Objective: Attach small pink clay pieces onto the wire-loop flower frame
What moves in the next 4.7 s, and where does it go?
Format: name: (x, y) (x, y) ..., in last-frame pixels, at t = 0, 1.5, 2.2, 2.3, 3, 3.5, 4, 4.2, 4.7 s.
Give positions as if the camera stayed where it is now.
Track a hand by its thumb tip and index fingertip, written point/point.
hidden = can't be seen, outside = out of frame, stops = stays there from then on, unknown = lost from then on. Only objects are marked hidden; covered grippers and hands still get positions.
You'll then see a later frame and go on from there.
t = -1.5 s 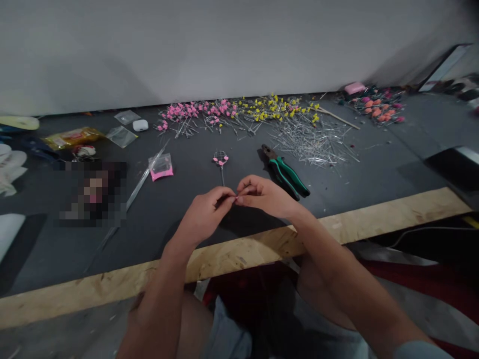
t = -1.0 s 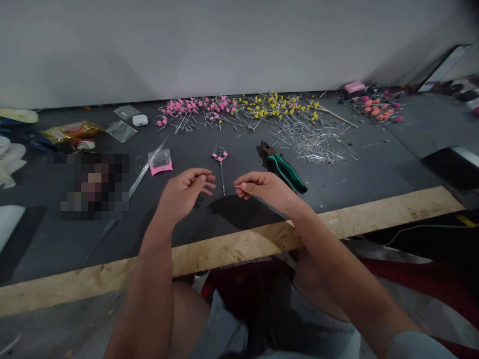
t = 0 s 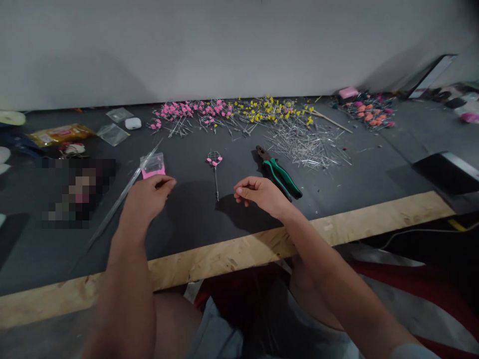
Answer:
left hand: (175, 183)/(176, 186) (168, 188)/(173, 188) (209, 195)/(212, 188) (218, 201)/(221, 191) (233, 195)/(235, 184) (211, 180)/(212, 177) (198, 178)/(199, 178) (197, 180)/(199, 179) (200, 188)/(201, 189)
right hand: (235, 191)/(234, 191) (234, 196)/(232, 196) (233, 196)/(232, 195) (234, 195)/(231, 194) (230, 188)/(232, 195) (227, 182)/(221, 191) (219, 185)/(216, 193) (219, 181)/(216, 189) (219, 186)/(216, 191)

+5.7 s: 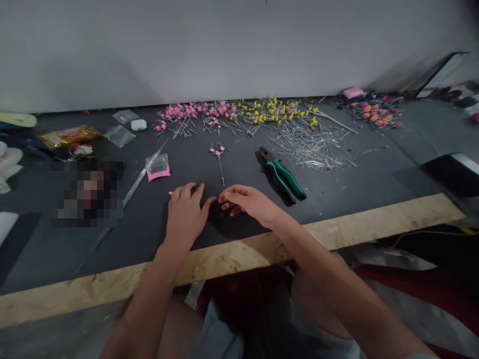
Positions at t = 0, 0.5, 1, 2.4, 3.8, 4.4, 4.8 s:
left hand: (210, 198)/(204, 186) (214, 199)/(203, 184) (212, 212)/(200, 195) (215, 216)/(203, 199) (217, 220)/(205, 201) stops
right hand: (224, 195)/(222, 199) (228, 199)/(225, 203) (239, 207)/(235, 211) (246, 203)/(241, 206) (241, 199)/(237, 202) stops

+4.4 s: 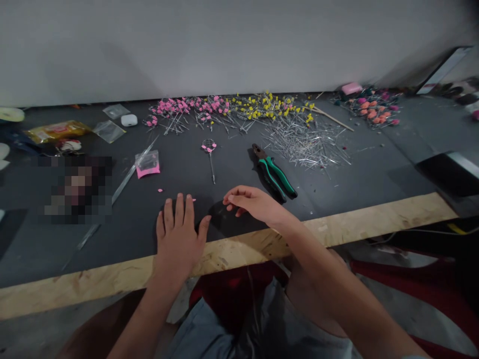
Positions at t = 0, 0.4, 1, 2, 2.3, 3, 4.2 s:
small pink clay piece: (194, 199) (192, 199) (193, 200) (192, 200) (189, 201) (183, 203) (204, 203)
left hand: (207, 219)/(190, 198) (206, 218)/(190, 199) (205, 217)/(187, 199) (204, 219)/(191, 199) (203, 218)/(189, 200) (188, 216)/(178, 205) (200, 203)/(203, 201)
right hand: (229, 198)/(226, 201) (229, 199)/(226, 202) (228, 200)/(225, 203) (219, 201)/(215, 204) (216, 201)/(213, 204) (215, 200)/(212, 203) (210, 202)/(206, 203)

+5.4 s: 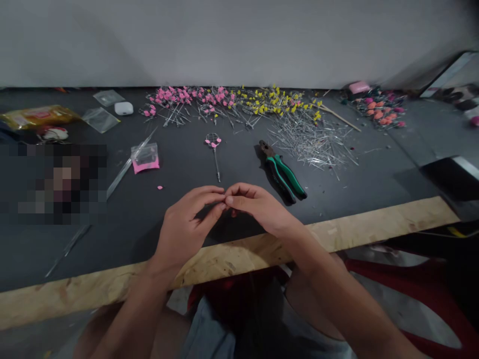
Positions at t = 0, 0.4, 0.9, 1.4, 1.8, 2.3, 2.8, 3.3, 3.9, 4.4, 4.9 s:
wire-loop flower frame: (215, 153) (215, 153) (215, 153) (215, 153) (215, 153) (215, 153) (207, 155) (186, 157) (199, 160) (217, 185) (214, 198)
small pink clay piece: (225, 201) (224, 201) (225, 200) (225, 203) (224, 206) (199, 187) (172, 175) (162, 171) (173, 174) (205, 190) (216, 200)
left hand: (220, 204)/(226, 198) (217, 204)/(223, 198) (217, 205)/(222, 197) (219, 206)/(225, 199) (220, 210)/(227, 202) (199, 191)/(200, 186) (172, 180)/(173, 175) (162, 177)/(163, 173) (172, 179)/(174, 174) (204, 192)/(207, 190) (213, 203)/(215, 202)
right hand: (226, 201)/(225, 201) (226, 203)/(222, 205) (227, 203)/(224, 202) (226, 204)/(223, 204) (226, 206)/(224, 209) (233, 195)/(227, 191) (210, 181)/(204, 170) (213, 131)/(201, 124) (230, 151)/(207, 136) (248, 190)/(230, 176) (243, 210)/(232, 193)

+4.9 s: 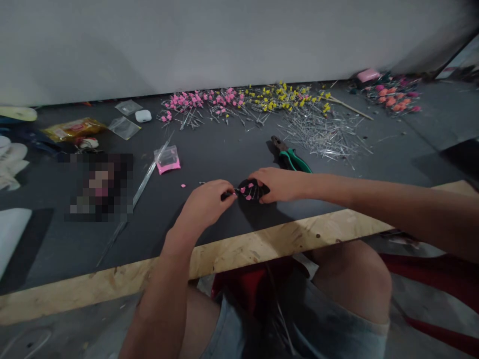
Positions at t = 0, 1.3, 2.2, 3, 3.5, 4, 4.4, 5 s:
wire-loop flower frame: (237, 189) (234, 197) (233, 198) (232, 198) (231, 197) (229, 185) (229, 177) (231, 170)
left hand: (234, 196)/(235, 195) (237, 200)/(232, 204) (234, 202)/(230, 197) (234, 199)/(235, 200) (231, 199)/(234, 188) (214, 188)/(217, 183) (213, 186)/(214, 187) (225, 184)/(224, 185)
right hand: (262, 201)/(249, 186) (251, 211)/(246, 200) (250, 212)/(245, 200) (250, 212)/(247, 203) (250, 210)/(246, 200) (256, 179)/(250, 167) (253, 162)/(250, 155) (281, 166)/(275, 163)

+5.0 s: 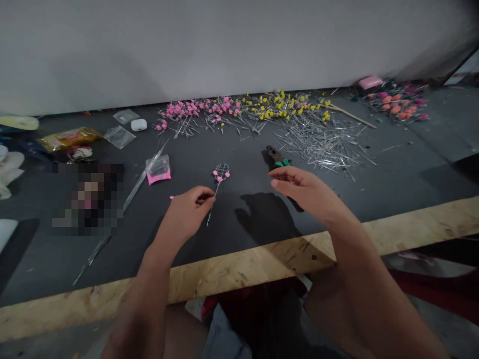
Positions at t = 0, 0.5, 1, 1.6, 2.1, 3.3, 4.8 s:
wire-loop flower frame: (218, 185) (221, 187) (219, 174) stops
left hand: (215, 199)/(215, 198) (214, 224)/(223, 221) (219, 204)/(224, 194) (198, 198)/(200, 197) (233, 216)/(239, 214) (218, 204)/(223, 200) (232, 205)/(235, 197)
right hand: (272, 182)/(267, 177) (275, 191)/(271, 186) (268, 210)/(263, 201) (256, 208)/(251, 205) (238, 214)/(237, 220) (246, 211)/(249, 211) (240, 207)/(241, 207)

